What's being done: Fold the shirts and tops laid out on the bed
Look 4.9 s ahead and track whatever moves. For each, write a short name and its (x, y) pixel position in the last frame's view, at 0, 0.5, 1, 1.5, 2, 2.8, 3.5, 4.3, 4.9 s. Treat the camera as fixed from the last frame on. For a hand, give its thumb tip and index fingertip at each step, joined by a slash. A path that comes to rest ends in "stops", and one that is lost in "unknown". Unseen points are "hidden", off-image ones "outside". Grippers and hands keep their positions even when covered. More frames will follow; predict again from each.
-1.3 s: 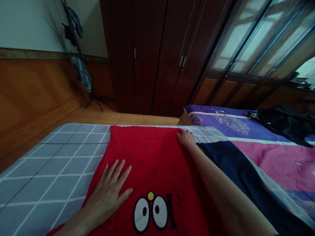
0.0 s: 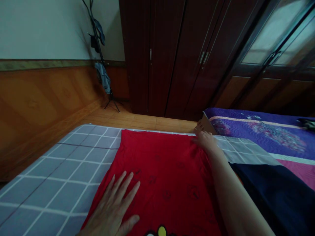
red T-shirt with cartoon eyes: (160, 203) (155, 199) (150, 198) (159, 199) (160, 217) outside outside outside outside
left hand: (135, 214)/(140, 184) (137, 217)/(139, 180) (136, 218)/(137, 180) (135, 219)/(136, 179) (136, 217)/(137, 181) (131, 220)/(131, 184) outside outside (75, 232)/(80, 226)
right hand: (191, 139)/(193, 136) (151, 150)/(153, 138) (115, 153)/(116, 142) (128, 139)/(135, 128) (164, 178)/(165, 160) outside outside unknown

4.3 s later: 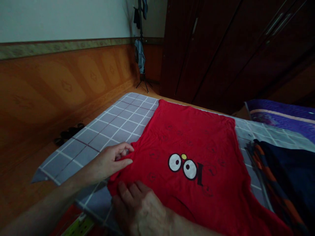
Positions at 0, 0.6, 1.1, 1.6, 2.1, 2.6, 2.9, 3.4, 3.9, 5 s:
left hand: (131, 160)/(132, 154) (142, 136)/(143, 137) (143, 143)/(144, 143) (144, 150)/(144, 149) (148, 153)/(154, 140) (151, 162)/(159, 146) (151, 166)/(160, 148) (150, 167)/(159, 148) (150, 167)/(159, 149) (153, 166)/(161, 147)
right hand: (115, 212)/(117, 201) (133, 196)/(134, 191) (134, 189)/(134, 183) (134, 190)/(135, 189) (133, 189)/(136, 189) (131, 197)/(136, 197) (271, 227)/(263, 216) outside outside outside/(261, 234)

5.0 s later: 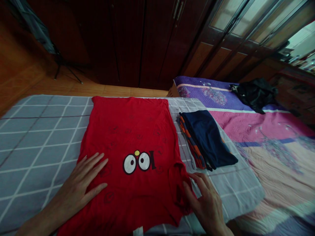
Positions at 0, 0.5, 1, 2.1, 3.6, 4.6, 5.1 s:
red T-shirt with cartoon eyes: (135, 154) (136, 153) (137, 152) (137, 152) (135, 148) (138, 155) (137, 154)
left hand: (105, 184)/(108, 160) (177, 168)/(184, 165) (176, 164)/(179, 164) (170, 162)/(171, 164) (187, 150)/(188, 137) (125, 176)/(130, 154) unknown
right hand: (185, 182)/(187, 176) (180, 201)/(185, 184) (195, 206)/(187, 201) (192, 210)/(187, 209) (171, 219)/(174, 187) (173, 201)/(170, 177) (193, 207)/(179, 199)

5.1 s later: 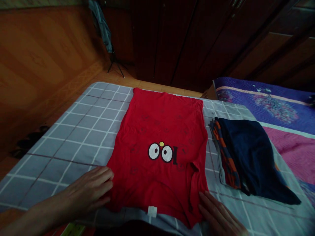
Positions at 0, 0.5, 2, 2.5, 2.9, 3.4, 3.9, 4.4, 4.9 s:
red T-shirt with cartoon eyes: (161, 146) (160, 146) (162, 145) (163, 150) (163, 154) (166, 128) (165, 131) (163, 131) (162, 130)
right hand: (213, 222)/(197, 205) (220, 223)/(207, 211) (227, 206)/(211, 200) unknown

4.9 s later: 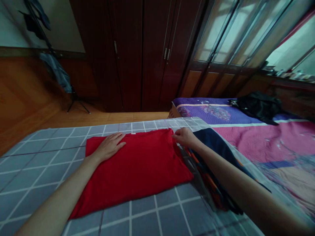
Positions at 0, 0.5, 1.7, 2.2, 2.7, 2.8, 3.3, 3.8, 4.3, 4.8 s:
left hand: (125, 143)/(126, 136) (125, 143)/(125, 136) (125, 143)/(125, 135) (125, 143)/(125, 135) (125, 143)/(125, 135) (124, 141)/(124, 133) (90, 141)/(88, 142) (88, 145)/(89, 141) (98, 177)/(100, 169) (74, 199)/(61, 213)
right hand: (173, 137)/(176, 141) (174, 151)/(176, 155) (176, 152)/(178, 155) (173, 148)/(175, 151) (175, 150)/(179, 154) (176, 151)/(179, 154) (177, 149)/(178, 153) (176, 150)/(179, 153) (158, 175)/(154, 168) (147, 182)/(147, 164)

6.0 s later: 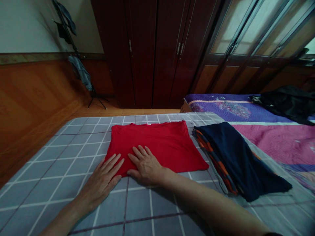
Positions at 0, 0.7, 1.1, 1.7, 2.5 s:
left hand: (119, 176)/(125, 160) (137, 138)/(141, 132) (145, 136)/(141, 128) (143, 137)/(141, 127) (146, 138)/(144, 129)
right hand: (129, 172)/(131, 153) (138, 143)/(139, 135) (156, 131)/(160, 123) (150, 139)/(152, 128) (148, 138)/(150, 129)

